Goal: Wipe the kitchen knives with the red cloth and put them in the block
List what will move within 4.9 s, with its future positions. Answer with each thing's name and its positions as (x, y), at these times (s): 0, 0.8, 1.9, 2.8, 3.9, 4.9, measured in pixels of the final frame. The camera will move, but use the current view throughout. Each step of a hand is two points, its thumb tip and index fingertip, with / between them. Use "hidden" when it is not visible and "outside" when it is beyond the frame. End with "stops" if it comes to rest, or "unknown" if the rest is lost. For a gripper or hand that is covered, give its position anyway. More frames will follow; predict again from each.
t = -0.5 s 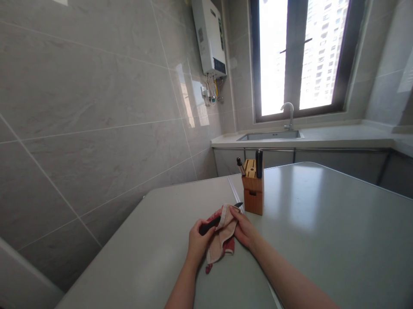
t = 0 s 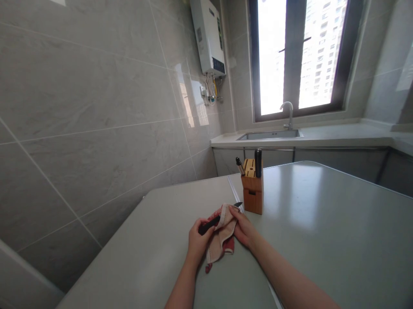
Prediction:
right hand: (230, 207)/(228, 207) (229, 207)/(225, 209) (227, 208)/(223, 210) stops

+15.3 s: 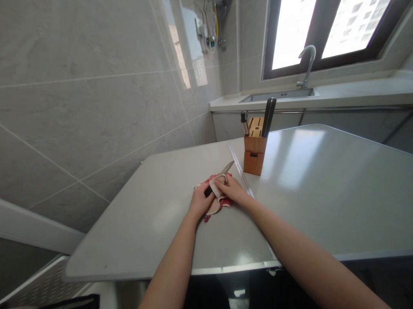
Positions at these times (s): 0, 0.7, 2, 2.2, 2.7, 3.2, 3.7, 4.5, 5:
small black-handled knife: (219, 178) (219, 178) (219, 178) (219, 178) (219, 178) (217, 179) (211, 173) (219, 175) (211, 173)
left hand: (217, 190)/(219, 182) (217, 189)/(218, 182) (217, 189)/(218, 184) (216, 188)/(217, 182) (217, 188)/(218, 183) (214, 187)/(213, 186) (208, 183)/(211, 187) (213, 186)/(217, 187) (206, 183)/(210, 187)
right hand: (215, 181)/(217, 181) (215, 181)/(218, 182) (217, 177)/(220, 183) (218, 175)/(218, 179) (228, 168)/(225, 170) (233, 166)/(233, 168) (221, 173)/(215, 175) (216, 181)/(214, 177) (218, 179)/(214, 175)

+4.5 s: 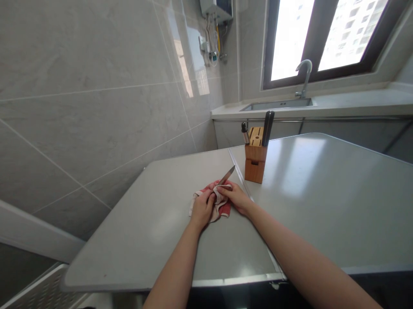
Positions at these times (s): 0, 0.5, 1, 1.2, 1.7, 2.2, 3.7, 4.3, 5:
small black-handled knife: (221, 183) (213, 180) (221, 184) stops

